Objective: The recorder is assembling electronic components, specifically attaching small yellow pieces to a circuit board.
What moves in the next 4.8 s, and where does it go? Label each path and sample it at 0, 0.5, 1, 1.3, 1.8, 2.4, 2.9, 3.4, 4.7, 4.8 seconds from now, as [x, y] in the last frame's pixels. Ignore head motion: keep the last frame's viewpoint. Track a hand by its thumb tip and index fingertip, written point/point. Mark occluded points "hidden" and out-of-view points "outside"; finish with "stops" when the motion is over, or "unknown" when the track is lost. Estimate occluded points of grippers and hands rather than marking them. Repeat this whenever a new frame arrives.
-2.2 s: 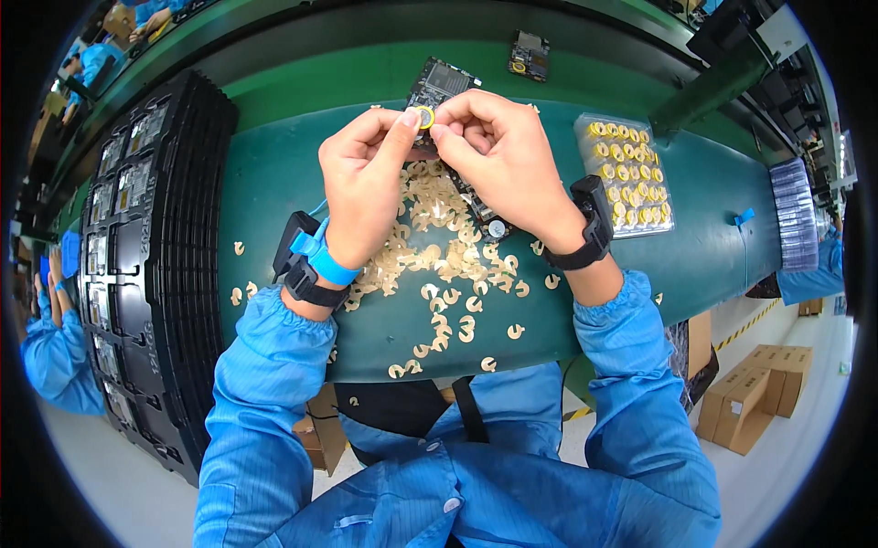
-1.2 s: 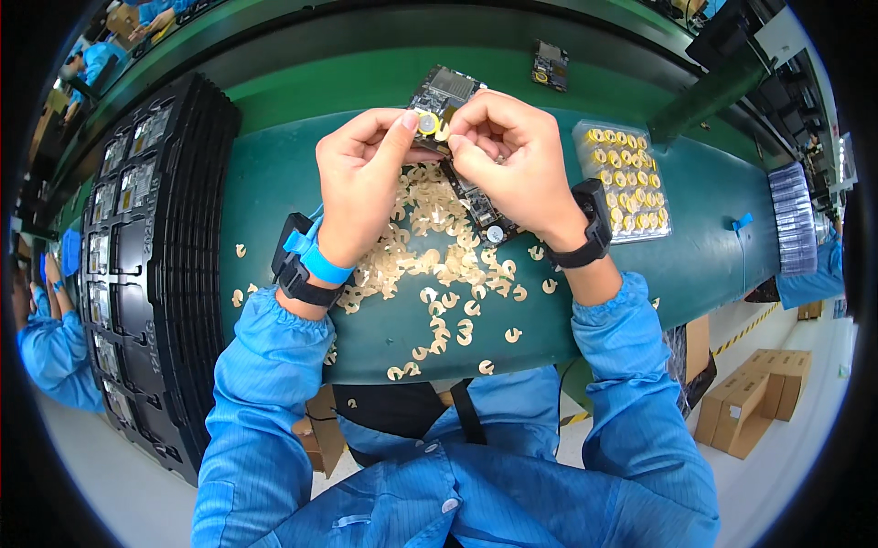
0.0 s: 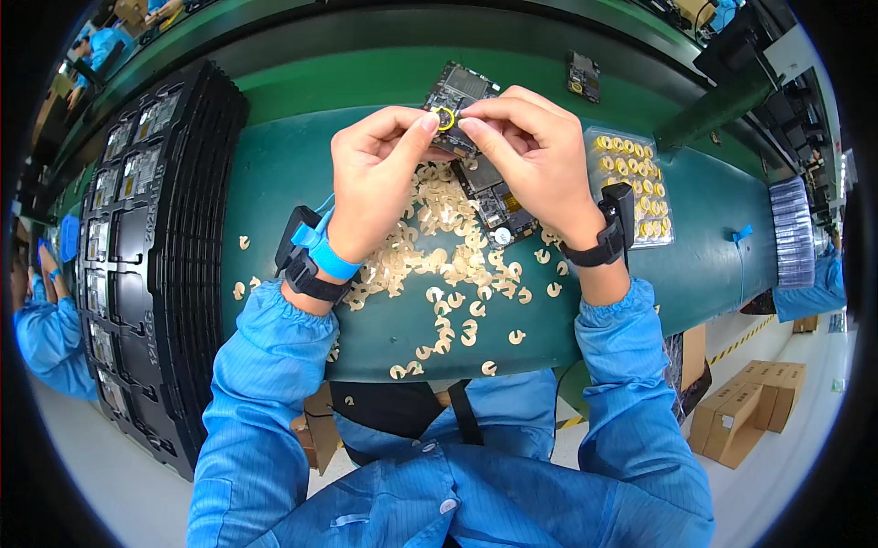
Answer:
black circuit board: [457, 103] [455, 109] [453, 114] [469, 127] [469, 102] [475, 96] [479, 89] stops
yellow ring piece: [443, 119] [454, 123] [456, 124] [458, 125] [453, 119] [461, 121] [450, 129] stops

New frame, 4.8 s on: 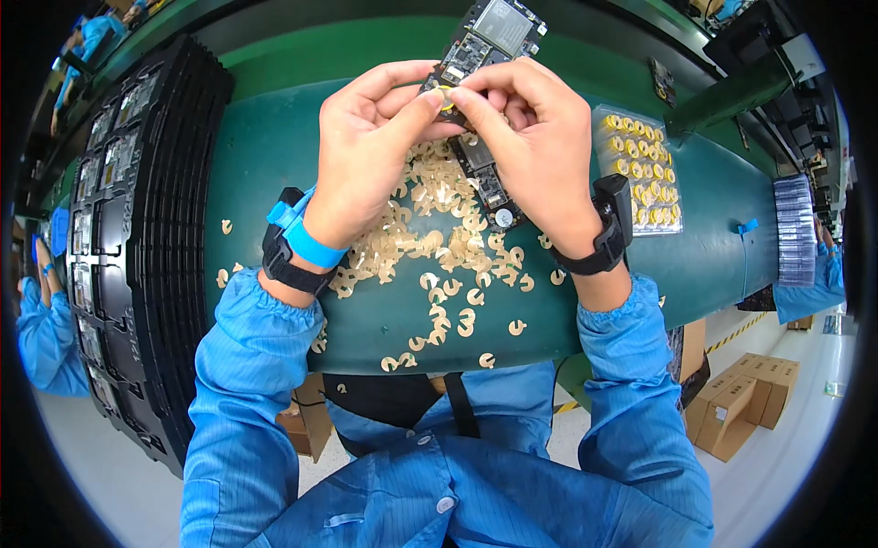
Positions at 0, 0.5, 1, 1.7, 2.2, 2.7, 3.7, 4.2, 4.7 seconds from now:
black circuit board: [486, 55] [473, 54] [517, 36] [576, 37] stops
black circuit board: [487, 182] [487, 182] [487, 182] [496, 185] [538, 142] [517, 94] [499, 81] [486, 66] [503, 81]
yellow ring piece: [446, 96] [433, 92] [488, 60] [571, 49] stops
yellow ring piece: hidden hidden hidden hidden hidden hidden [585, 143] [458, 110] [460, 117]
left hand: [435, 93]/[440, 68] [429, 89]/[432, 62] [430, 95]/[422, 72] [477, 172]/[489, 153] [465, 114]/[464, 98] [467, 123]/[481, 118] [452, 124]/[466, 120] [453, 114]/[461, 121] [456, 121]/[464, 123]
right hand: [465, 100]/[476, 95] [477, 80]/[498, 115] [517, 49]/[532, 82] [501, 191]/[514, 142] [544, 126]/[553, 119] [514, 108]/[523, 108] [600, 141]/[593, 145] [484, 112]/[484, 115] [480, 129]/[478, 127]

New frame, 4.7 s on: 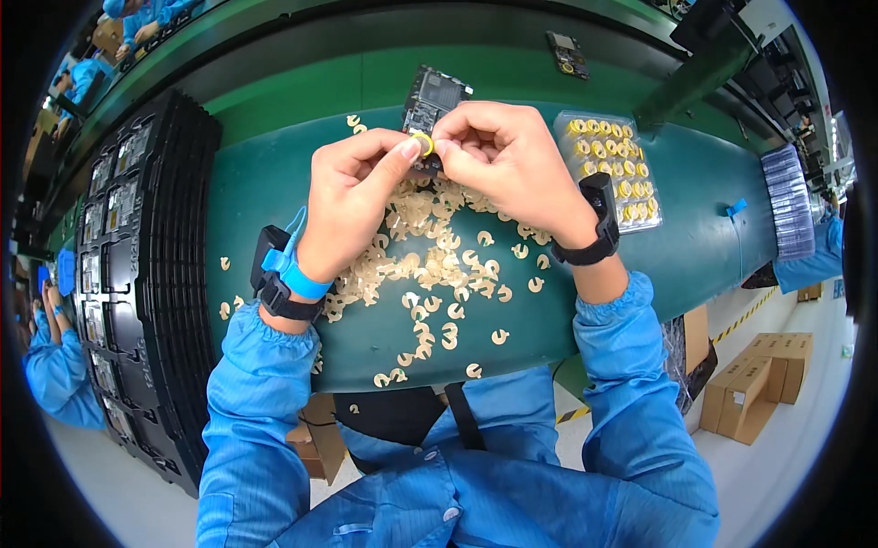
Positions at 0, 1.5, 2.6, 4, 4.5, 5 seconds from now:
black circuit board: [432, 112] [428, 130] [450, 112] [451, 107] [452, 101] [448, 99]
left hand: [417, 149]/[427, 149] [386, 132]/[412, 142] [404, 134]/[418, 115] [411, 144]/[420, 113] [409, 140]/[418, 106] [405, 138]/[415, 102]

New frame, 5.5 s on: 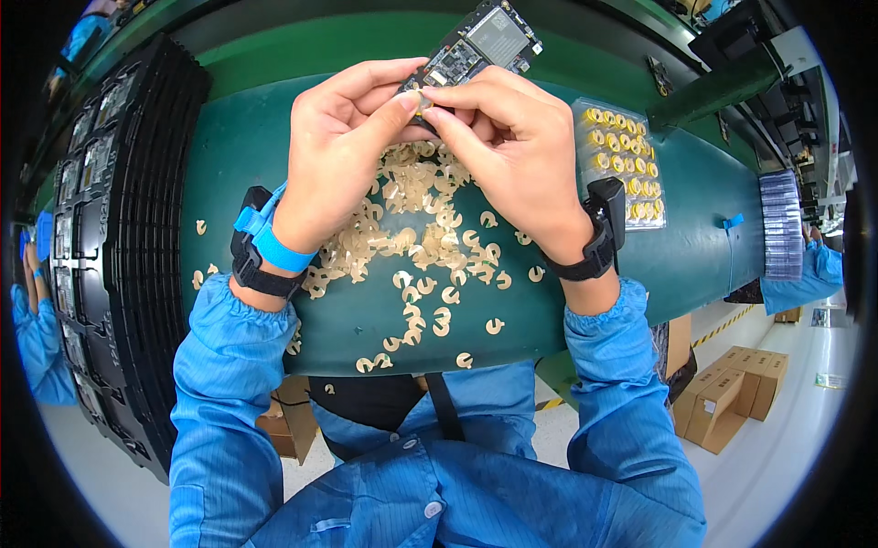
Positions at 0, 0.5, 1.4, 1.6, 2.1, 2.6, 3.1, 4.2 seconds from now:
black circuit board: [471, 60] [468, 63] [458, 62] [459, 61] [457, 59] [495, 61] [487, 24] [577, 37]
yellow ring piece: [421, 101] [421, 105] [417, 107] [417, 105] [414, 101] [460, 88] [467, 37] [565, 43]
left hand: [411, 95]/[425, 61] [407, 93]/[422, 59] [405, 93]/[416, 63] [403, 93]/[415, 62] [400, 94]/[411, 62] [412, 99]/[412, 67] [391, 92]/[398, 71] [339, 101]/[351, 93]
right hand: [442, 116]/[437, 97] [452, 115]/[435, 98] [446, 116]/[431, 99] [447, 116]/[432, 98] [447, 111]/[435, 87] [496, 70]/[517, 48] [494, 19]/[502, 12] [603, 157]/[601, 152]

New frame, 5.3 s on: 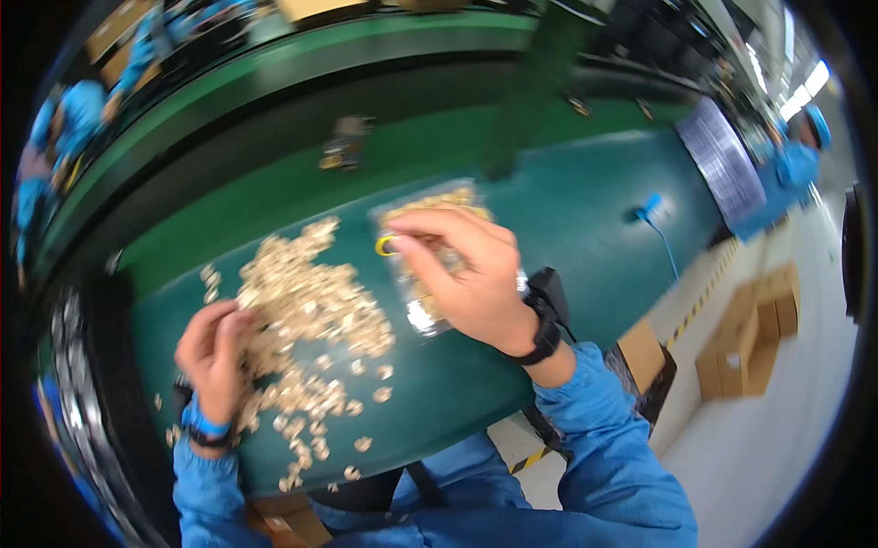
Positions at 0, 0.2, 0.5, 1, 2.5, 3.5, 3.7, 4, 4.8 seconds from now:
yellow ring piece: [386, 245] [252, 306] [246, 298] [240, 289] [238, 302] [231, 312] [233, 307] [219, 299] [226, 305]
left hand: [229, 318]/[234, 306] [248, 326]/[245, 304] [239, 305]/[247, 286] [234, 303]/[244, 291] [238, 315]/[247, 286] [227, 304]/[232, 294] [228, 309]/[241, 297] [209, 300]/[224, 292] [218, 304]/[233, 307]
right hand: [399, 246]/[395, 226] [269, 297]/[260, 281] [247, 293]/[243, 280] [254, 295]/[255, 290] [246, 320]/[239, 314] [243, 327]/[238, 322] [245, 322]/[240, 316] [244, 324]/[241, 319] [245, 312]/[230, 306]

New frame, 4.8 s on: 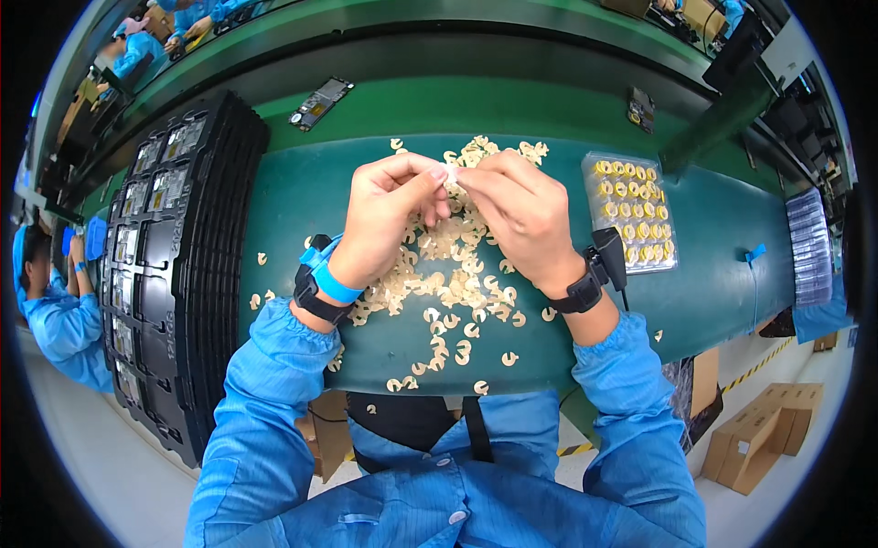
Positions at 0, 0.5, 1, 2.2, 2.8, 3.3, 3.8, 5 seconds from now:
black circuit board: [320, 103] [320, 103] [342, 99] [470, 137] [484, 148] [485, 144] stops
yellow ring piece: [451, 174] [451, 174] [462, 130] [539, 95] [451, 178] stops
left hand: [439, 170]/[450, 180] [442, 173]/[450, 177] [327, 114]/[306, 104] [417, 164]/[431, 152] [432, 177]/[444, 159] stops
right hand: [472, 188]/[465, 175] [464, 181]/[466, 179] [458, 189]/[469, 141] [520, 136]/[547, 101] [465, 180]/[465, 185] [466, 178]/[465, 185] [465, 175]/[464, 182] [461, 187]/[471, 186]

